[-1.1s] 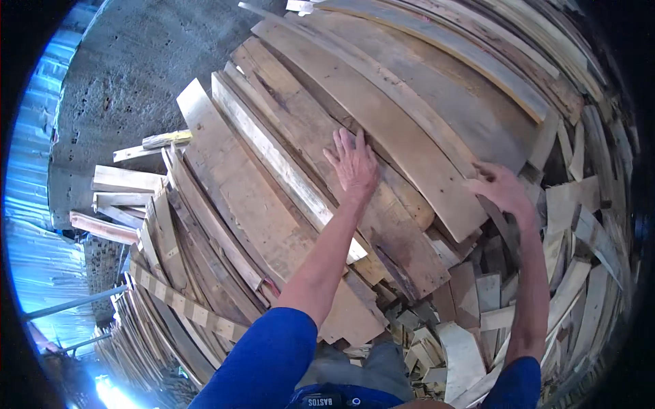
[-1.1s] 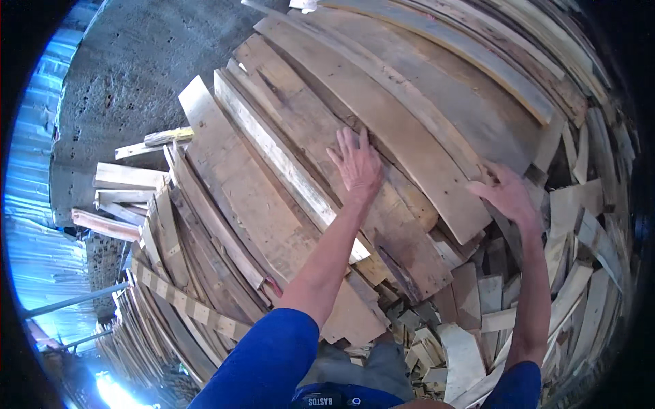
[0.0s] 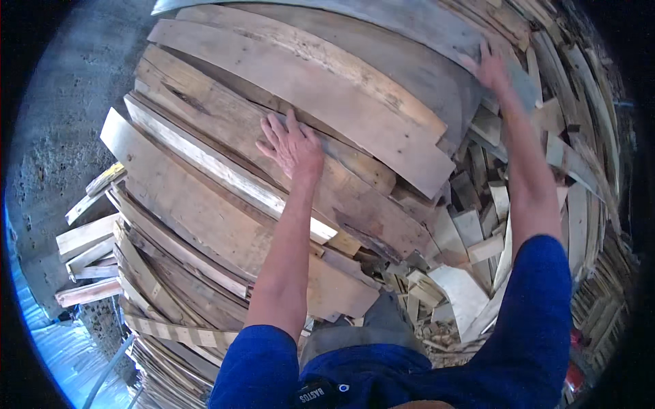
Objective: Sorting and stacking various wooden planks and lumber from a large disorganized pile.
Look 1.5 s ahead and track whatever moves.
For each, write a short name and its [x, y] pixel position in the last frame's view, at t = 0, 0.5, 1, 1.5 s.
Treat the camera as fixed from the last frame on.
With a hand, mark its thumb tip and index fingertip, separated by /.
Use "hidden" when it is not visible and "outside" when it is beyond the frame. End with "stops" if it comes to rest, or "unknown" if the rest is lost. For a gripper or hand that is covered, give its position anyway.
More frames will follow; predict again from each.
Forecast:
long grey plank marked NO.15: [394, 16] outside stops
wide smooth tan plank: [315, 92] [315, 92] [293, 80] [279, 133]
right hand: [461, 61]/[482, 42] [371, 150]/[381, 105] [399, 136]/[390, 137] [381, 191]/[373, 203]

